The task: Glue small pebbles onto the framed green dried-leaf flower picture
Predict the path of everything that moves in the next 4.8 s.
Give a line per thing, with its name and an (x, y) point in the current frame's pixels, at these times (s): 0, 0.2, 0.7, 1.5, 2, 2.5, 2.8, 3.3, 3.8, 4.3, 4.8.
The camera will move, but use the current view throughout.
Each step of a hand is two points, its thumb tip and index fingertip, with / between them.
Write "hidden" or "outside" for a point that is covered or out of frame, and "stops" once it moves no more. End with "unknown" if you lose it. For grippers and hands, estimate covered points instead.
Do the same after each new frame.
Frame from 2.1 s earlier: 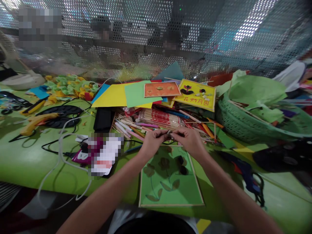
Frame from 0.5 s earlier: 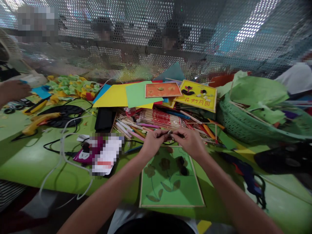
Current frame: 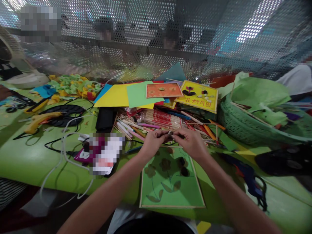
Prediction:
right hand: (173, 135)/(172, 139) (174, 135)/(172, 137) (173, 135)/(172, 138) (172, 133)/(172, 133) (171, 134)/(172, 131) (171, 132)/(174, 133) stops

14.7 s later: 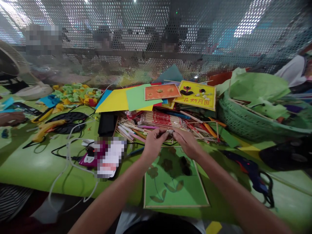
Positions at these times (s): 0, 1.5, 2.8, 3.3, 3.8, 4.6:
left hand: (171, 133)/(170, 132) (171, 131)/(168, 131) (173, 133)/(169, 134) (169, 131)/(166, 130) stops
right hand: (173, 133)/(173, 139) (173, 131)/(175, 140) (176, 135)/(176, 138) (176, 131)/(176, 134) (181, 128)/(179, 128) (183, 124)/(183, 127)

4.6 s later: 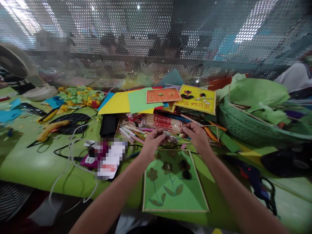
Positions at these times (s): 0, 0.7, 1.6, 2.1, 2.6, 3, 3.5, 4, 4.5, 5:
small pale gray pebble: (167, 134) (170, 137) (170, 136) (171, 135) (170, 137) (163, 131) (150, 149) stops
blue hot glue gun: (251, 174) (251, 174) (251, 174) (251, 174) (251, 174) (251, 174) (251, 174) (249, 172) (275, 191) (229, 178)
left hand: (169, 134)/(166, 131) (176, 141)/(174, 137) (172, 137)/(169, 135) (169, 134)/(166, 135) (174, 137)/(173, 137) (164, 132)/(163, 130) (150, 150)/(151, 142) (149, 152)/(149, 144) (149, 153)/(151, 145) (151, 155)/(151, 146)
right hand: (183, 128)/(183, 131) (172, 137)/(171, 137) (173, 136)/(173, 135) (171, 137)/(174, 134) (171, 139)/(176, 137) (197, 128)/(189, 129) (277, 190)/(281, 185) (250, 178)/(262, 175) (284, 199)/(273, 188) unknown

